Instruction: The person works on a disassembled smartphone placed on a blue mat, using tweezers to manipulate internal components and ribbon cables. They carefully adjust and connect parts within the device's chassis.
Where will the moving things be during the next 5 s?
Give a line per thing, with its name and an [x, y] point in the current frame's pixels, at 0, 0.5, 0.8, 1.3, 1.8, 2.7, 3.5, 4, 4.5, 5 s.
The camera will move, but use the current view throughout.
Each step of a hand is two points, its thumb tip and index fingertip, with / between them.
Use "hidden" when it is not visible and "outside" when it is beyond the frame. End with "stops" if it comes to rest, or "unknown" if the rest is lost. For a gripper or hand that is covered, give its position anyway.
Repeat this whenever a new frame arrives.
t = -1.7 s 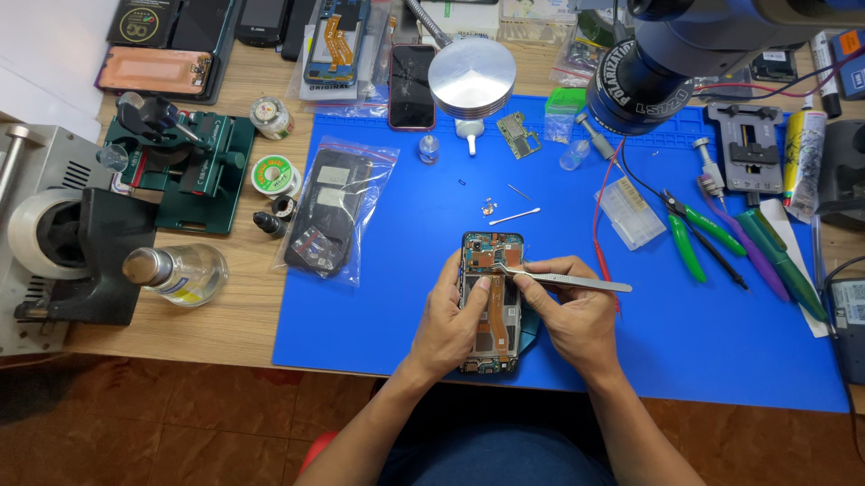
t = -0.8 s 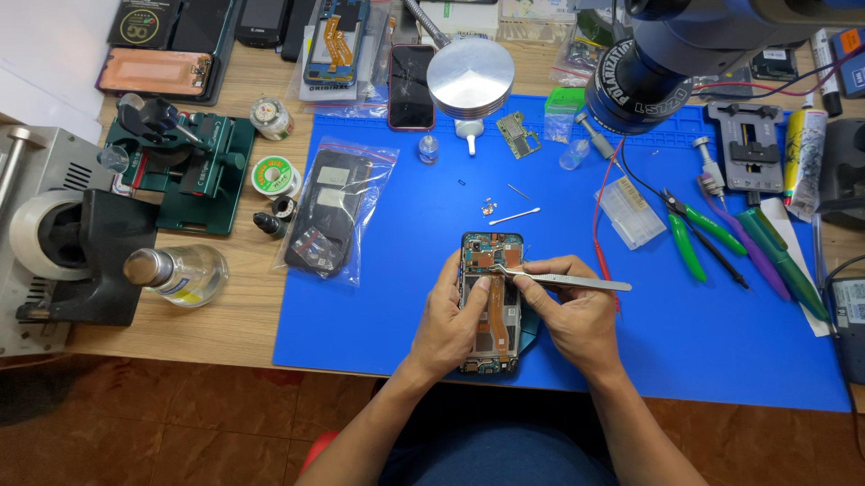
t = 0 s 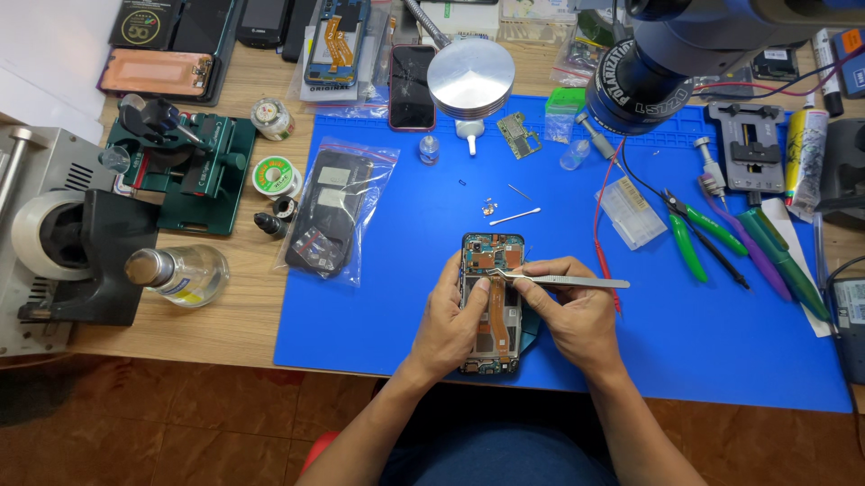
curved metal tweezers: [561, 279] [560, 280] [558, 280] [559, 281] [555, 275] [606, 282] [602, 285] [566, 295] [562, 292] [558, 294]
right hand: [519, 281]/[528, 268] [520, 284]/[529, 269] [520, 284]/[530, 269] [517, 283]/[526, 268] [521, 278]/[530, 266] [563, 277]/[574, 272] [558, 271]/[551, 269] [523, 289]/[515, 276] stops

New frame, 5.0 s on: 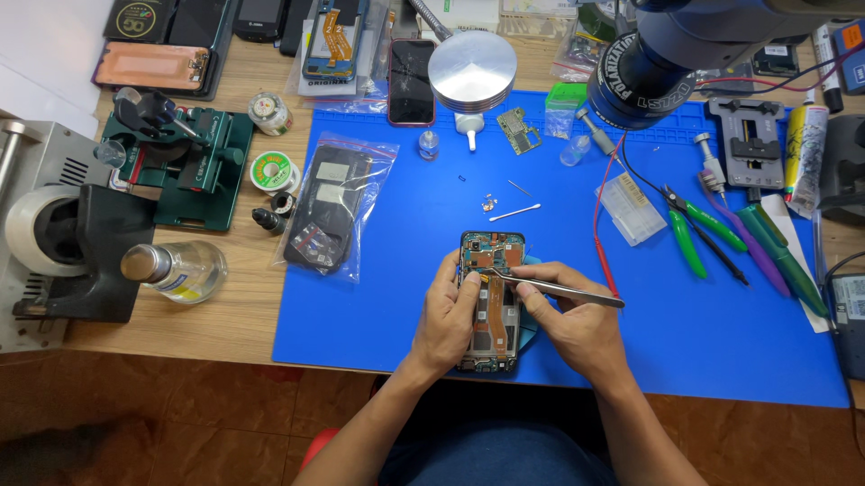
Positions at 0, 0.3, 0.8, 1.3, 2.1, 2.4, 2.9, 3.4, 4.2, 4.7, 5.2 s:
disassembled smartphone: [491, 301] [491, 301] [489, 300] [489, 301] [489, 302] [488, 303] [494, 310] [500, 317] [505, 322] [503, 320] [498, 311]
curved metal tweezers: [558, 290] [558, 292] [552, 299] [546, 306] [588, 302] [646, 264] [577, 278] [568, 267] stops
left hand: [473, 269]/[489, 245] [473, 268]/[490, 244] [472, 268]/[487, 243] [472, 268]/[486, 243] [473, 269]/[488, 242] [476, 273]/[489, 244] [464, 272]/[494, 249] [466, 277]/[498, 254] [466, 285]/[497, 254] [468, 285]/[491, 253] [470, 296]/[485, 267]
right hand: [518, 284]/[511, 269] [520, 285]/[512, 271] [517, 287]/[511, 277] [516, 291]/[510, 286] [545, 282]/[538, 272] [624, 256]/[601, 279] [567, 278]/[570, 263] [548, 284]/[552, 277] [550, 271]/[550, 266] [550, 283]/[543, 275] [541, 286]/[530, 275]

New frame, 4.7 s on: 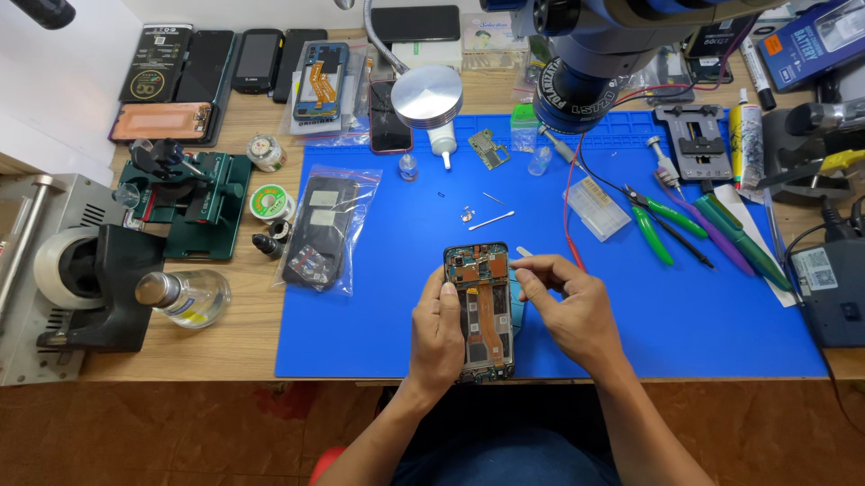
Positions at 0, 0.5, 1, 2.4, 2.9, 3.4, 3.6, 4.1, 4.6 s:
left hand: [446, 281]/[466, 252] [448, 290]/[462, 266] [452, 287]/[463, 254] [441, 282]/[459, 248] [456, 282]/[467, 250] [461, 291]/[473, 263] [461, 292]/[471, 263] [446, 289]/[458, 260] [450, 291]/[458, 261]

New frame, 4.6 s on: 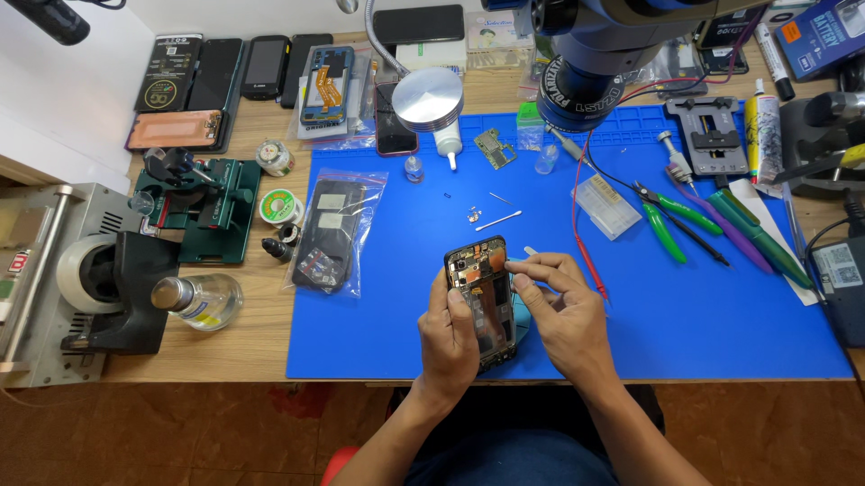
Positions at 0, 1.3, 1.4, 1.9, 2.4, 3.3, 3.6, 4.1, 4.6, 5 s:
disassembled smartphone: [482, 304] [489, 309] [489, 310] [494, 318] [492, 319] [499, 322] [500, 324] [503, 325] [507, 317] [504, 313]
left hand: [454, 293]/[463, 263] [454, 282]/[468, 248] [455, 280]/[472, 247] [462, 279]/[486, 253] [462, 280]/[487, 256] [471, 283]/[497, 264] stops
right hand: [518, 281]/[508, 265] [515, 274]/[519, 264] [509, 282]/[514, 258] [518, 286]/[510, 260] [519, 288]/[514, 276] [533, 295]/[519, 284] [531, 295]/[518, 286] [534, 295]/[518, 287] [524, 290]/[522, 283] [519, 284]/[520, 283]

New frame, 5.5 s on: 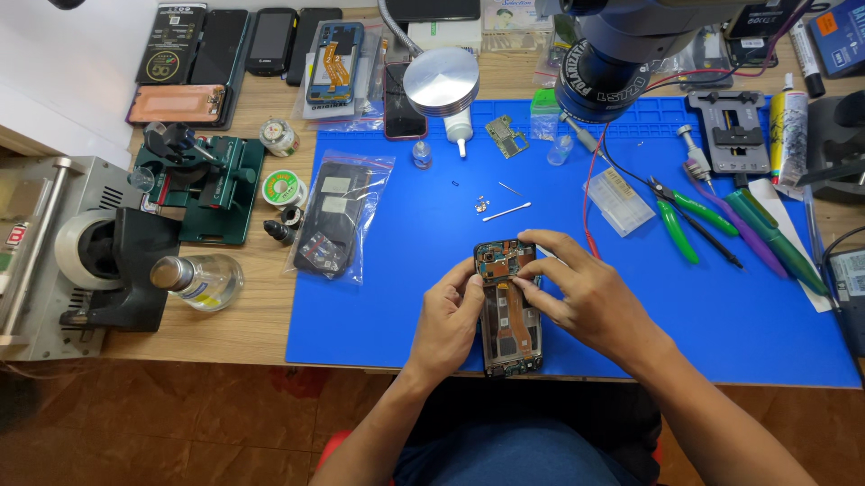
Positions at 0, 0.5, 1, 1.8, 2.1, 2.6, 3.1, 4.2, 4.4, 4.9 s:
disassembled smartphone: [508, 308] [508, 307] [512, 311] [504, 309] [506, 313] [505, 317] [504, 320] [501, 327] stops
right hand: [525, 278]/[527, 279] [522, 278]/[520, 279] [520, 285]/[533, 283] [516, 296]/[507, 285] [532, 283]/[519, 251] [530, 286]/[517, 262] [531, 288]/[516, 277] [528, 289]/[515, 283] [526, 281]/[517, 257] [525, 293]/[510, 278]

